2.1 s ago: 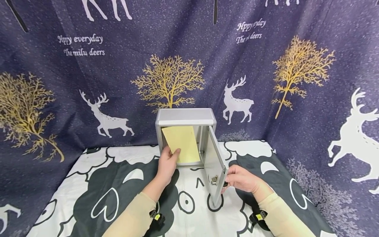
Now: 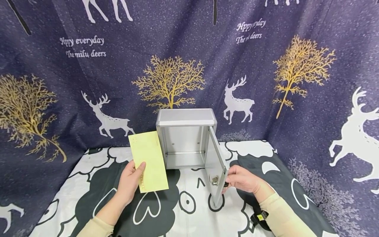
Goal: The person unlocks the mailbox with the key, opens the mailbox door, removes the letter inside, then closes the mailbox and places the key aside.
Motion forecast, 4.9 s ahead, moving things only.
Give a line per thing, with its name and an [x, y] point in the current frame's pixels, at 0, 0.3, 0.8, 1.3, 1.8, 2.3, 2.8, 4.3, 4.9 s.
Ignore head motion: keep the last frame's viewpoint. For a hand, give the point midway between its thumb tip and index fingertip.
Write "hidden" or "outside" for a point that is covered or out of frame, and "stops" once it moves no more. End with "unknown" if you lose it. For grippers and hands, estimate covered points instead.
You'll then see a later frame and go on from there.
yellow envelope: [149, 161] [143, 162] [136, 163] [131, 165] [129, 168] [127, 169] [127, 171] stops
left hand: [145, 162] [138, 162] [130, 162] [124, 165] [122, 165] [121, 166] [119, 167] [128, 150] [145, 141]

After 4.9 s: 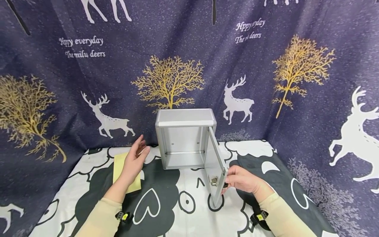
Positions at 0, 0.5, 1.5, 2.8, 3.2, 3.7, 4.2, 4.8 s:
silver mailbox door with red characters: [215, 165] [215, 165] [215, 165] [214, 164] [212, 164] [209, 165] [204, 164] [197, 161]
key with black head: [226, 185] [226, 185] [226, 185] [225, 184] [222, 183] [216, 184] [206, 183] [195, 182]
left hand: [144, 142] [152, 139] [158, 142] stops
right hand: [222, 184] [223, 184] [223, 184] [222, 183] [220, 183] [214, 184] [204, 184] [193, 182]

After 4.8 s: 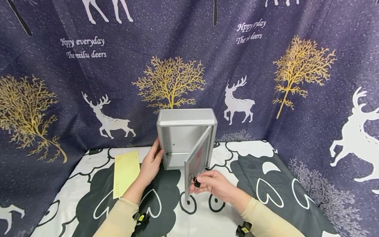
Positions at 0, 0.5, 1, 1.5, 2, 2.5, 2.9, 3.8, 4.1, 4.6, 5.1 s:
silver mailbox door with red characters: [198, 162] [194, 159] [191, 157] [190, 155] [188, 153] [187, 151] [187, 149] stops
key with black head: [197, 182] [189, 179] [185, 177] [182, 174] [178, 170] [175, 165] [174, 163] [172, 156] stops
right hand: [194, 182] [187, 179] [182, 176] [180, 174] [176, 170] [173, 165] [171, 162] [170, 155] stops

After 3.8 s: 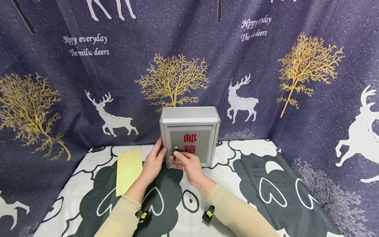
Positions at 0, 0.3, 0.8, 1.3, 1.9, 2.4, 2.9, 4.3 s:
key with black head: [175, 155] [175, 154] [175, 154] [175, 154] [176, 152] [176, 153] [176, 157] [183, 172]
right hand: [172, 153] [172, 153] [172, 153] [172, 154] [173, 154] [173, 156] [173, 159] [182, 171]

